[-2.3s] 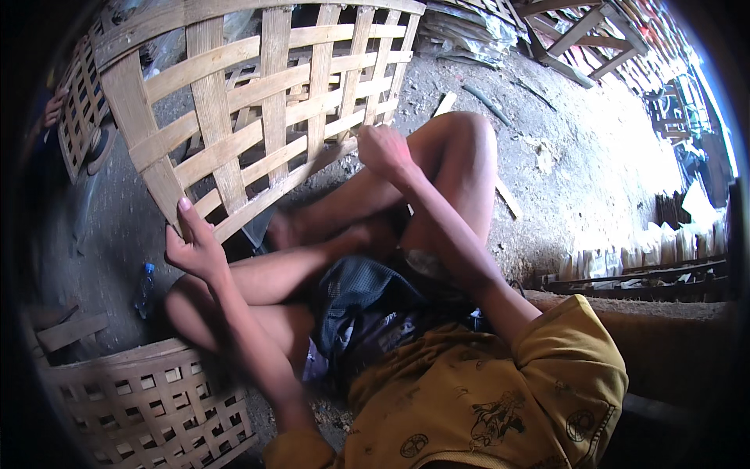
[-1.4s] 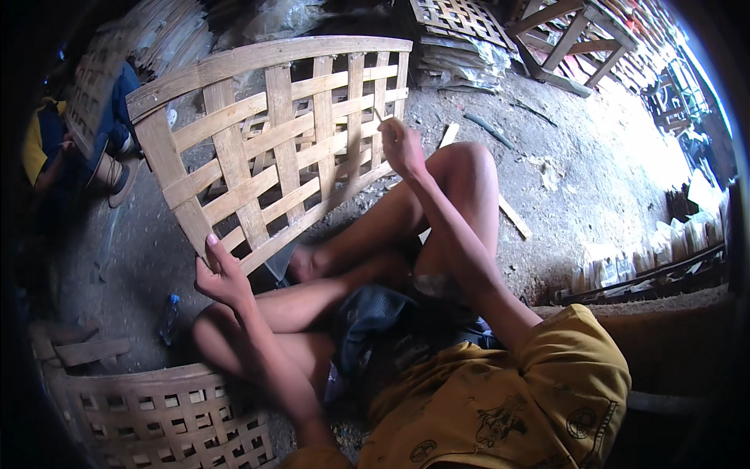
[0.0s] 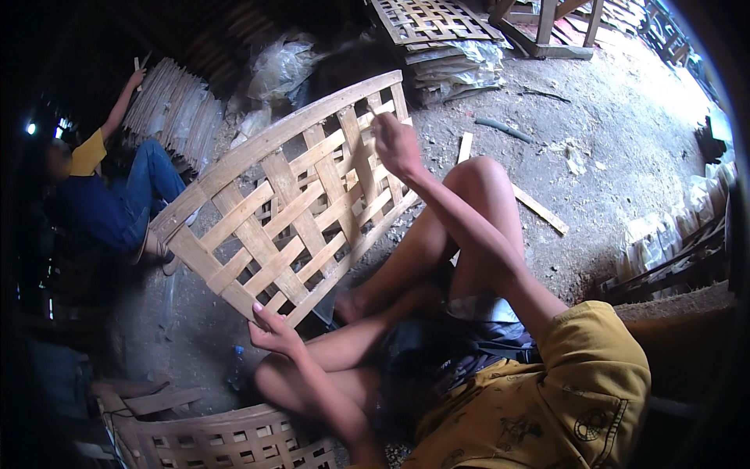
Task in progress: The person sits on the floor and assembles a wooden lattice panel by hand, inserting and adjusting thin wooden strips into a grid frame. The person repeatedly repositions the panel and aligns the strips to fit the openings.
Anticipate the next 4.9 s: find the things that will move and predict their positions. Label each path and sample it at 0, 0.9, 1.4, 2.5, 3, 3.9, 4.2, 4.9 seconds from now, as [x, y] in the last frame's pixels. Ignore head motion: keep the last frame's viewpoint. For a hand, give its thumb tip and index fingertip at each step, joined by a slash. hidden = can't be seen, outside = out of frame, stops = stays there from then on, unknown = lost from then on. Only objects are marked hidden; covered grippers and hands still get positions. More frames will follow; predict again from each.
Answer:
small thin wooden strip: hidden [318, 128] [361, 106] [356, 111] [320, 129] [318, 129] [323, 129] [279, 161]
right hand: [376, 123]/[375, 124] [323, 134]/[319, 147] [368, 107]/[365, 112] [359, 124]/[365, 123] [330, 143]/[334, 141] [320, 141]/[326, 144] [322, 138]/[332, 147] [292, 178]/[296, 169]

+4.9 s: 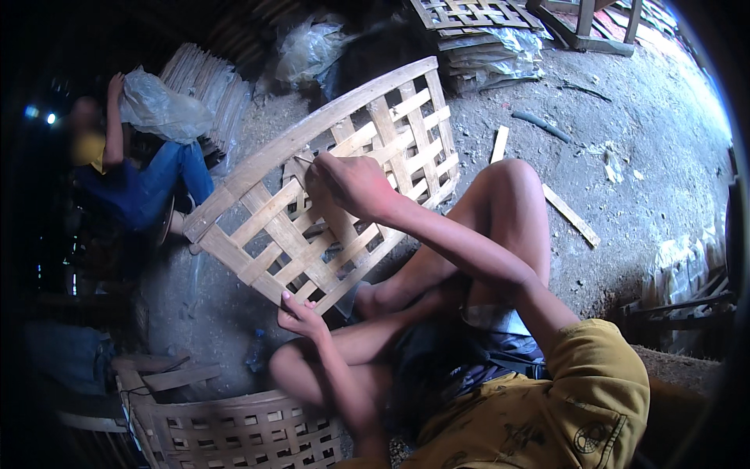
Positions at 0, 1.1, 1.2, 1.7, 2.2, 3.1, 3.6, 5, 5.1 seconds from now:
small thin wooden strip: [305, 161] [342, 130] [331, 142] [313, 158] [295, 173] [337, 128] hidden [322, 157] [334, 155]
right hand: [318, 177]/[322, 168] [347, 145]/[354, 143] [337, 160]/[346, 155] [349, 140]/[357, 139] [309, 187]/[318, 176] [345, 136]/[357, 134] [397, 102]/[403, 112] [320, 146]/[316, 164] [343, 143]/[337, 156]

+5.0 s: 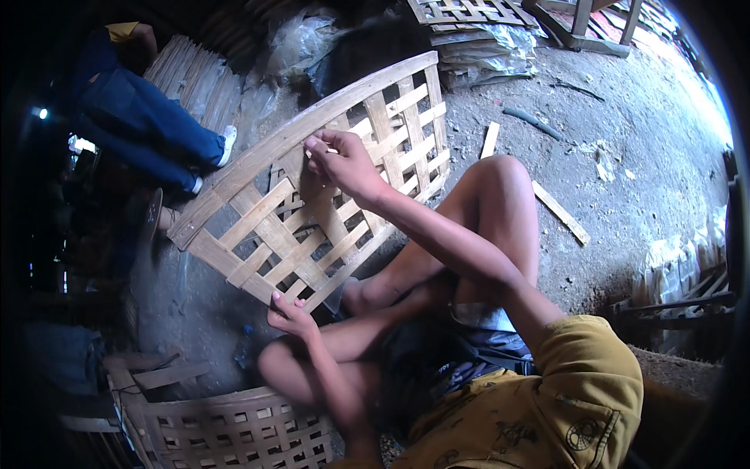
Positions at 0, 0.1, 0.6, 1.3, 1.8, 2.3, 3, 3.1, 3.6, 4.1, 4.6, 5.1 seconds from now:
woven wooden lattice panel: [323, 188] [326, 187] [326, 190] [339, 207] [359, 212] [360, 208] stops
small thin wooden strip: [311, 150] [322, 148] [418, 89] [367, 77] [360, 127] [360, 131] [349, 145] [346, 143] [338, 139] [360, 125] [347, 136] [335, 146]
left hand: [271, 291]/[292, 300] [271, 291]/[293, 298] [272, 286]/[293, 293] [259, 312]/[268, 297] [254, 301]/[281, 305] [259, 307]/[285, 311] [249, 301]/[269, 305] [250, 299]/[269, 300] [253, 295]/[274, 298] [252, 298]/[274, 297] [249, 292]/[275, 300] [252, 293]/[272, 292]
right hand: [308, 140]/[305, 157] [331, 136]/[325, 149] [429, 84]/[419, 82] [390, 97]/[369, 77] [367, 134]/[368, 127] [377, 141]/[370, 128] [377, 160]/[355, 137] [375, 161]/[351, 138] [357, 160]/[348, 147] [376, 143]/[363, 124] [361, 137]/[353, 122] [348, 147]/[331, 133]

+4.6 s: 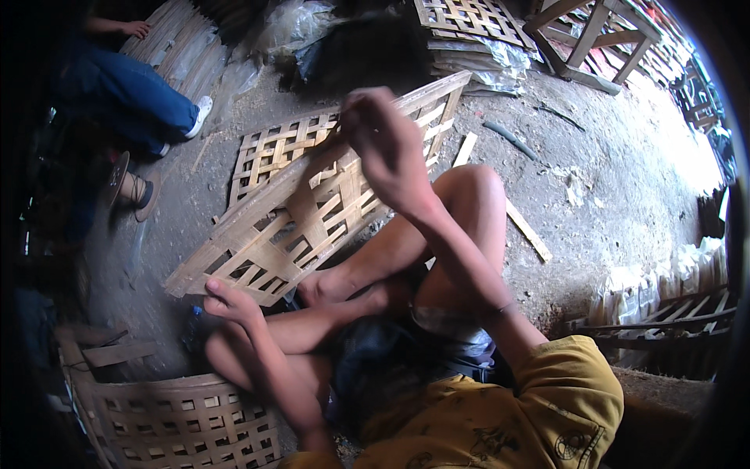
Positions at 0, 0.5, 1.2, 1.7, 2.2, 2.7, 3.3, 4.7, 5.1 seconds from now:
small thin wooden strip: [340, 123] [326, 131] [294, 121] [327, 116] [310, 117] [330, 97] [303, 117] [264, 112] [281, 118]
left hand: [207, 276]/[232, 287] [209, 277]/[228, 277] [205, 275]/[224, 270] [204, 271]/[222, 267] [211, 274]/[232, 276] [206, 260]/[221, 259] [206, 268]/[228, 271] [210, 229]/[223, 233] [239, 274]/[211, 271]
right hand: [354, 127]/[350, 109] [339, 134]/[325, 117] [314, 140]/[302, 125] [339, 107]/[334, 96] [330, 135]/[315, 113] [327, 100]/[322, 90] [308, 122]/[299, 112] [275, 127]/[266, 118] [297, 128]/[285, 117]

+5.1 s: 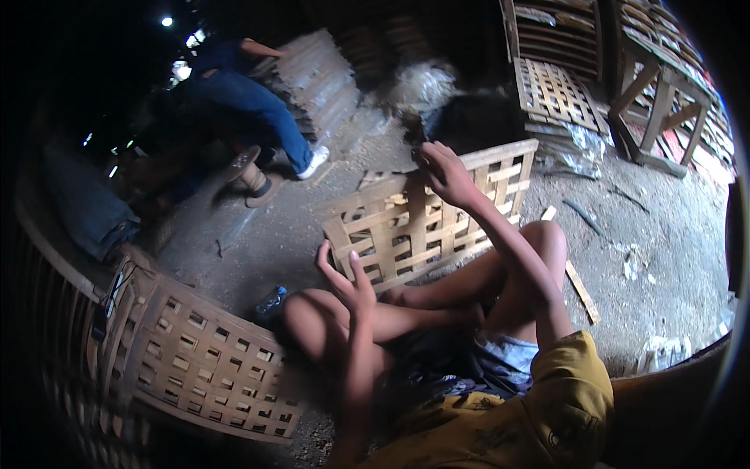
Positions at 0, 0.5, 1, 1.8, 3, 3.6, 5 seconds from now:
woven wooden lattice panel: [428, 217] [427, 202] [428, 200] [434, 197] [435, 201] [436, 200] [442, 204]
small thin wooden strip: [417, 156] [408, 153] [399, 159] [398, 159] [480, 124] [470, 144] [499, 120]
left hand: [354, 252]/[333, 243] [587, 332]/[584, 322] [545, 304]/[534, 300] [550, 317]/[548, 306] [358, 185]/[343, 199] [354, 187]/[342, 201] [350, 183]/[339, 200]
right hand: [426, 165]/[420, 156] [409, 169]/[406, 157] [405, 167]/[405, 156] [402, 167]/[403, 158] [472, 130]/[469, 121] [467, 149]/[466, 143] [496, 122]/[490, 119]

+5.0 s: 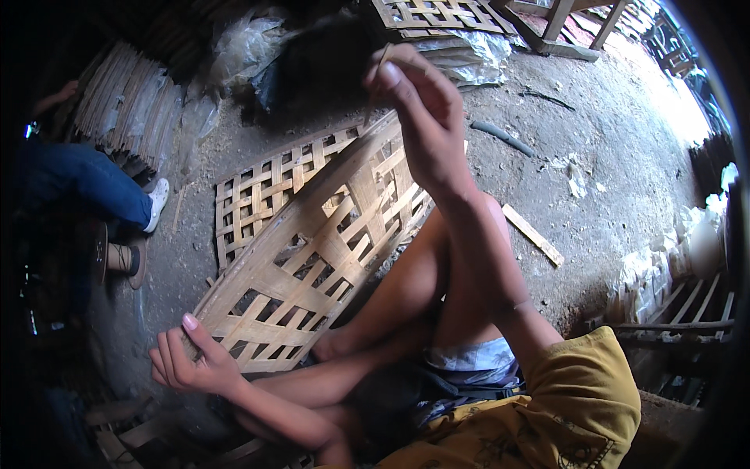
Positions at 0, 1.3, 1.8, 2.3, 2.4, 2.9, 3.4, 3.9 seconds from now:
woven wooden lattice panel: [322, 244] [312, 246] [314, 237] [308, 248] [308, 244] [312, 239] [313, 239] [321, 237]
small thin wooden strip: [379, 73] [333, 108] [316, 104] [307, 111] [314, 110] [325, 201] [283, 236] [445, 90]
left hand: [183, 313]/[189, 336] [179, 308]/[184, 332] [176, 310]/[178, 331] [176, 305]/[178, 324] [176, 303]/[179, 324] [181, 301]/[185, 324] [182, 305]/[186, 326] [178, 310]/[175, 316]
right hand: [375, 79]/[356, 74] [329, 120]/[339, 119] [319, 122]/[338, 121] [311, 136]/[319, 134] [323, 120]/[324, 121] [329, 214]/[313, 193] [293, 235]/[313, 225] [425, 93]/[421, 94]

